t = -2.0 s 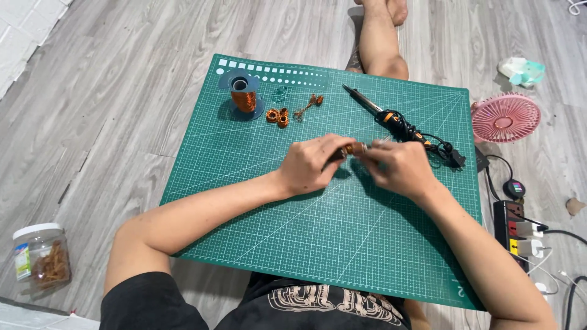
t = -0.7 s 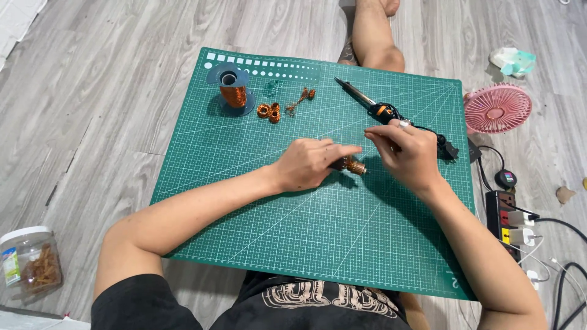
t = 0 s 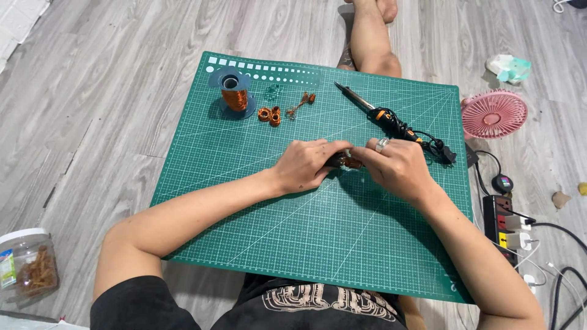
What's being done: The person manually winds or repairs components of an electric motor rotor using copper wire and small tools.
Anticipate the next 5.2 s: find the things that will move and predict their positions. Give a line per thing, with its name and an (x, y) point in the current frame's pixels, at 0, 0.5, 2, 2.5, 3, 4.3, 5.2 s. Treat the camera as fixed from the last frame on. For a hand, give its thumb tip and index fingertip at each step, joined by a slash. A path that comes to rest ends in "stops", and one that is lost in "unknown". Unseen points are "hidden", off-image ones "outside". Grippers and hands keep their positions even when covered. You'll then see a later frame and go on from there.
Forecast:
right hand: (362, 156)/(355, 150) (360, 150)/(359, 143) (367, 147)/(363, 144) (361, 156)/(358, 148) (366, 144)/(364, 140) stops

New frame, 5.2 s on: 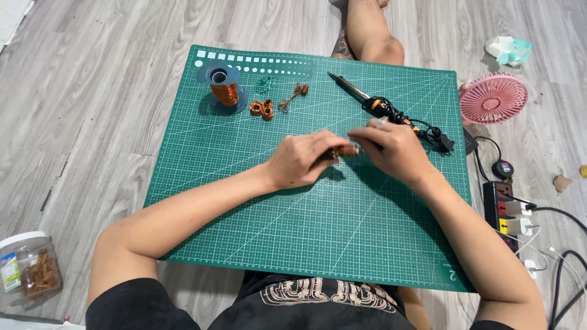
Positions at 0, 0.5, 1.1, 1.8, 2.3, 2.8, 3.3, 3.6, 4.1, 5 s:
motor rotor with dark core and copper windings: (329, 153) (331, 156) (327, 145) (327, 146) (337, 162) (324, 146) (307, 123) (307, 122) (333, 152) (322, 137)
small copper wire coil: hidden hidden hidden (360, 162) (363, 154) (366, 146) (361, 148) (367, 151) hidden hidden
left hand: (338, 161)/(347, 142) (333, 163)/(344, 144) (332, 154)/(339, 133) (328, 150)/(339, 133) (332, 166)/(351, 153) (332, 153)/(336, 134) (321, 129)/(316, 109) (320, 127)/(314, 107) (333, 159)/(341, 142) (327, 143)/(333, 125)
right hand: (357, 139)/(353, 132) (359, 152)/(350, 144) (354, 153)/(348, 144) (343, 169)/(341, 162) (353, 145)/(352, 141) (351, 146)/(352, 139) (348, 152)/(337, 136) (351, 151)/(339, 141) (359, 145)/(345, 135) (339, 168)/(338, 161)

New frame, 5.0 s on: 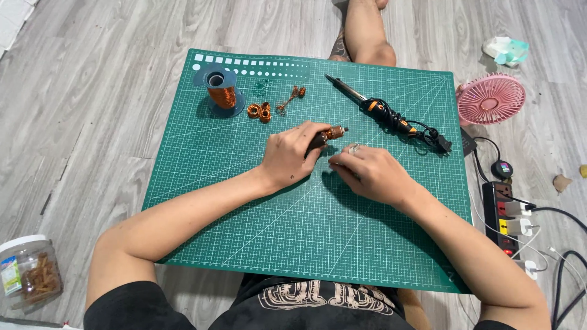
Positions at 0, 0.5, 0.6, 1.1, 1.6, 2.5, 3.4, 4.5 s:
motor rotor with dark core and copper windings: (318, 139) (335, 163) (330, 154) (327, 149) (332, 158) (318, 141) (333, 158) (327, 161)
small copper wire coil: hidden (378, 141) (375, 143) (373, 143) (370, 143) (350, 169) hidden hidden
left hand: (324, 146)/(329, 127) (333, 166)/(350, 151) (331, 161)/(342, 142) (331, 157)/(339, 145) (334, 165)/(343, 147) (324, 147)/(329, 129) (331, 162)/(343, 156) (331, 167)/(339, 152)
right hand: (336, 170)/(334, 163) (355, 136)/(353, 131) (354, 140)/(351, 135) (350, 157)/(342, 148) (352, 143)/(352, 134) (340, 179)/(337, 174) (369, 125)/(365, 132) (350, 145)/(352, 140)

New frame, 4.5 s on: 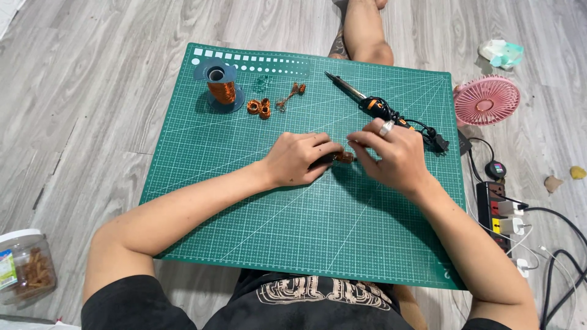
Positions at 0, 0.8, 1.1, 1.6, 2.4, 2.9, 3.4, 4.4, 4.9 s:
motor rotor with dark core and copper windings: (327, 158) (329, 165) (328, 163) (326, 157) (326, 158) (326, 158) (323, 153) (328, 158) (308, 131)
left hand: (331, 165)/(340, 150) (332, 174)/(340, 160) (333, 170)/(340, 158) (330, 164)/(338, 151) (331, 166)/(339, 153) (332, 165)/(338, 152) (330, 162)/(336, 146) (333, 164)/(340, 153) (325, 140)/(324, 124)
right hand: (351, 142)/(354, 138) (355, 137)/(359, 127) (359, 144)/(356, 130) (364, 143)/(358, 125) (368, 131)/(367, 118) (368, 130)/(377, 127) (362, 148)/(360, 138) (359, 143)/(367, 131) (357, 140)/(356, 134)

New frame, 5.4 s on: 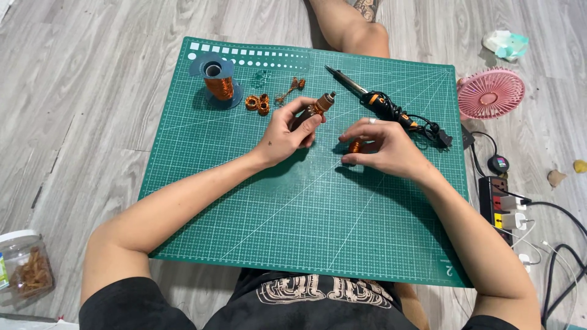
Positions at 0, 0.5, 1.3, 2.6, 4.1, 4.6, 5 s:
motor rotor with dark core and copper windings: (306, 115) (308, 117) (329, 150) (325, 141) (331, 151) (323, 137) (331, 147)
left hand: (320, 119)/(324, 111) (322, 121)/(325, 113) (331, 162)/(345, 135) (326, 147)/(334, 130) (336, 159)/(345, 141) (329, 143)/(336, 124) (335, 157)/(341, 135)
right hand: (346, 160)/(341, 142) (348, 145)/(340, 131) (354, 145)/(344, 139) (345, 154)/(345, 146) (352, 135)/(347, 129) (344, 157)/(345, 150) (351, 136)/(351, 130)

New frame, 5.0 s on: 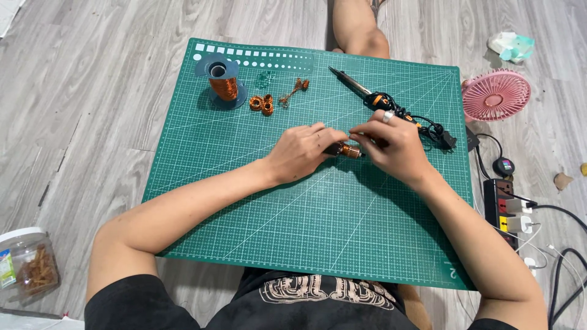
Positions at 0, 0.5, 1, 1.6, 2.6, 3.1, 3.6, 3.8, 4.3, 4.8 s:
motor rotor with dark core and copper windings: (334, 148) (324, 133) (329, 143) (327, 138) (336, 145) (324, 126) (319, 122) (317, 120) (316, 117) (313, 118)
small copper wire coil: hidden hidden hidden hidden hidden (356, 153) (359, 147) (359, 142) (356, 139) (353, 144)
left hand: (338, 158)/(344, 135) (329, 141)/(332, 120) (331, 146)/(339, 133) (333, 146)/(339, 126) (339, 155)/(344, 130) (330, 135)/(332, 112) (328, 130)/(326, 109) (327, 128)/(322, 107) (325, 126)/(320, 104) (323, 125)/(323, 101)
right hand: (354, 137)/(354, 131) (346, 151)/(344, 140) (342, 156)/(343, 150) (355, 140)/(354, 137) (356, 135)/(357, 128) (343, 155)/(340, 147) (345, 157)/(336, 132) (355, 152)/(347, 115) (353, 146)/(351, 115) (348, 153)/(339, 135)

